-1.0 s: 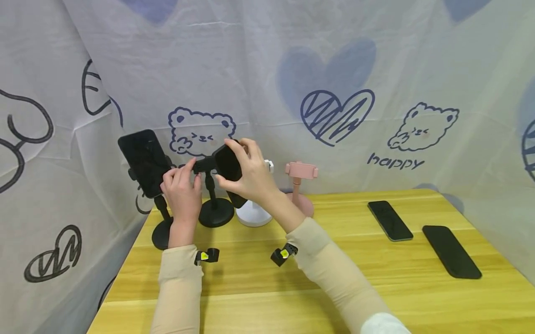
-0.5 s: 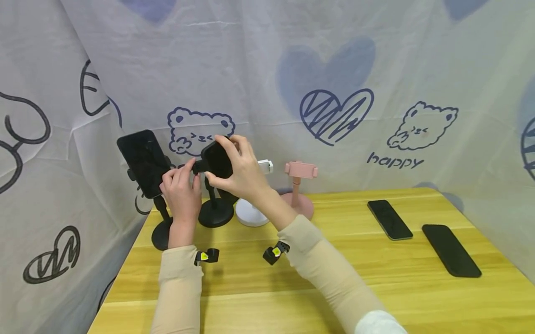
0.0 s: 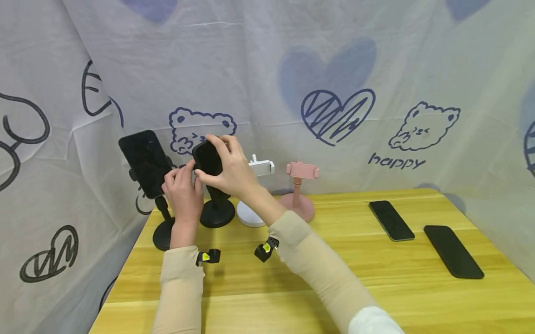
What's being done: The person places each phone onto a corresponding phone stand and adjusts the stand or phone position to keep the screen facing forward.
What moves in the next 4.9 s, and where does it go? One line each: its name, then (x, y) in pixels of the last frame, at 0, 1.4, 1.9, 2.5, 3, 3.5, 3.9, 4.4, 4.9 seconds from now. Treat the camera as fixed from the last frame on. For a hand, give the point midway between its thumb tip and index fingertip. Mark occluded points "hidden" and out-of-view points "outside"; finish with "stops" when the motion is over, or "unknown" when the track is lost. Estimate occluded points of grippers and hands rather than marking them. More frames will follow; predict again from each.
right hand: (205, 156) (204, 146) (204, 144) (199, 148) (201, 148) (204, 146) stops

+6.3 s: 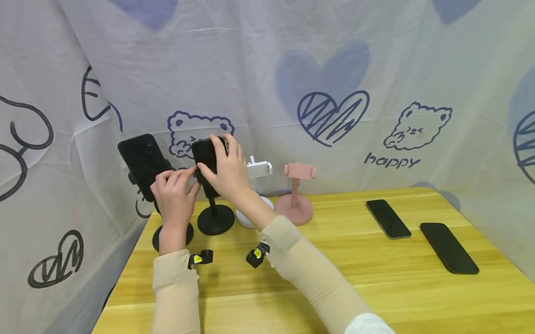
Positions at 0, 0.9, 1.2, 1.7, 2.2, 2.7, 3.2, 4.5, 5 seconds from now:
left hand: (198, 173) (198, 175) (197, 175) (199, 173) (211, 172) (227, 176) (244, 180) (246, 172) (247, 170)
right hand: (207, 151) (236, 157) (252, 162) (276, 168) (302, 176) (324, 183) (342, 189) (374, 194) (379, 196)

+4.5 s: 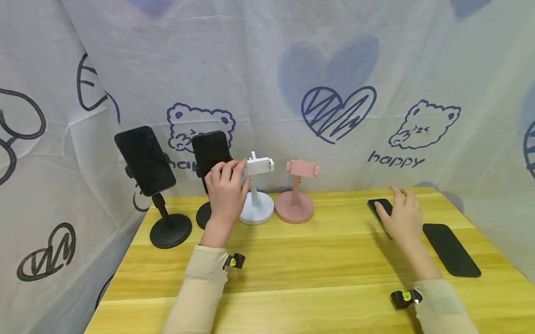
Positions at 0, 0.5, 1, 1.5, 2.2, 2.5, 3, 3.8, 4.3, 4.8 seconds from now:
smartphone with light blue edges: (386, 215) (386, 215) (387, 215) (387, 216) (388, 216) (387, 216) (387, 216) (388, 214) (386, 207) (384, 198)
right hand: (377, 194) (382, 196) (375, 199) (375, 205) (376, 208) (375, 209) (375, 211) (375, 205) (375, 197) (375, 188)

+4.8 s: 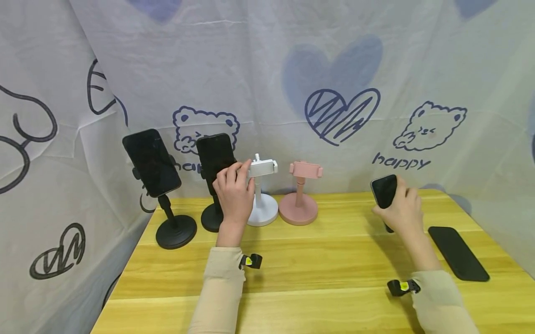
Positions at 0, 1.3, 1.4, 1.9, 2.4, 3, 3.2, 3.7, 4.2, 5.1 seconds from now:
smartphone with light blue edges: (387, 199) (375, 190) (374, 189) (359, 184) (334, 180) (312, 176) (304, 172) (288, 168) (278, 166) (266, 165)
right hand: (379, 190) (367, 180) (365, 180) (350, 176) (326, 174) (303, 168) (295, 165) (280, 159) (271, 156) (261, 154)

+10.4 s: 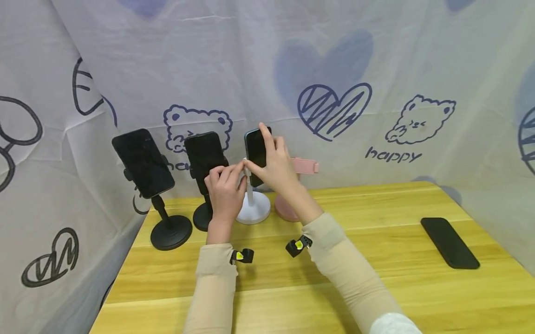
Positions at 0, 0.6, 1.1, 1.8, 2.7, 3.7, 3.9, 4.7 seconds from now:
left hand: (244, 167) (242, 167) (240, 167) (242, 165) (268, 171) (287, 175) (288, 173) (289, 166)
right hand: (252, 145) (251, 147) (260, 161) (303, 175) (381, 187) (447, 194) (449, 197) (440, 210)

